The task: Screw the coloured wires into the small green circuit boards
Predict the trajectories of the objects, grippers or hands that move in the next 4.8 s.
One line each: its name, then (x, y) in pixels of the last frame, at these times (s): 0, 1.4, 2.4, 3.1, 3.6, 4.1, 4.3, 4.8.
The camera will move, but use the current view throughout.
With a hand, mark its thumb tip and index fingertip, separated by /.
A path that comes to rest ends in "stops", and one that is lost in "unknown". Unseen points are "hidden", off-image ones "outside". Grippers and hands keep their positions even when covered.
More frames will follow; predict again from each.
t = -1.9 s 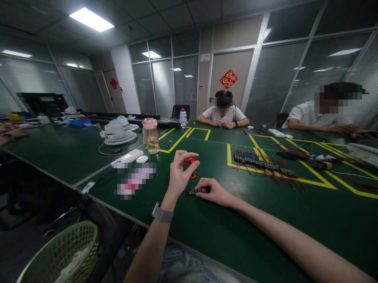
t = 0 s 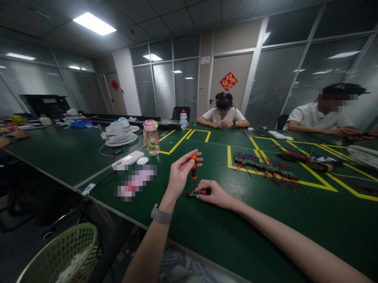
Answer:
left hand: (194, 161)/(198, 150) (196, 164)/(204, 154) (197, 163)/(202, 151) (206, 168)/(206, 162) (209, 171)/(204, 167) (206, 169)/(202, 169) (209, 170)/(205, 168) (215, 172)/(202, 171)

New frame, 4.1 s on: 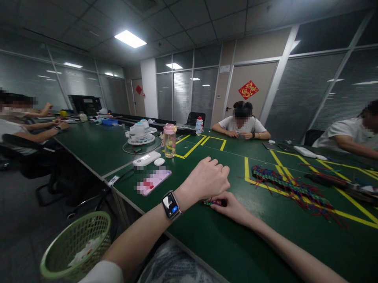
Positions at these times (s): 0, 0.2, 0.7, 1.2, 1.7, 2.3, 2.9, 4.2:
left hand: (226, 178)/(222, 177) (230, 179)/(225, 177) (236, 182)/(222, 179) (232, 178)/(223, 177) (229, 178)/(226, 177) (228, 180)/(226, 177) (229, 179)/(226, 176) (216, 169)/(220, 162)

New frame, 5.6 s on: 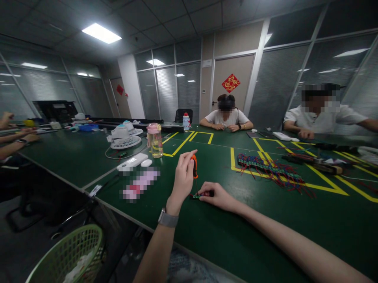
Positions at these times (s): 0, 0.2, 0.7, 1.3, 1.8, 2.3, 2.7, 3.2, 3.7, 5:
small green circuit board with wires: (196, 197) (196, 196) (196, 196) (197, 195) (196, 196) (196, 196) (197, 196) (196, 195) (196, 192) (195, 189)
left hand: (194, 160)/(198, 152) (198, 162)/(199, 155) (202, 165)/(202, 157) (198, 164)/(201, 155) (199, 165)/(198, 157) (195, 162)/(199, 151) (197, 164)/(201, 157) (200, 167)/(201, 158) (194, 161)/(194, 153) (192, 158)/(192, 151)

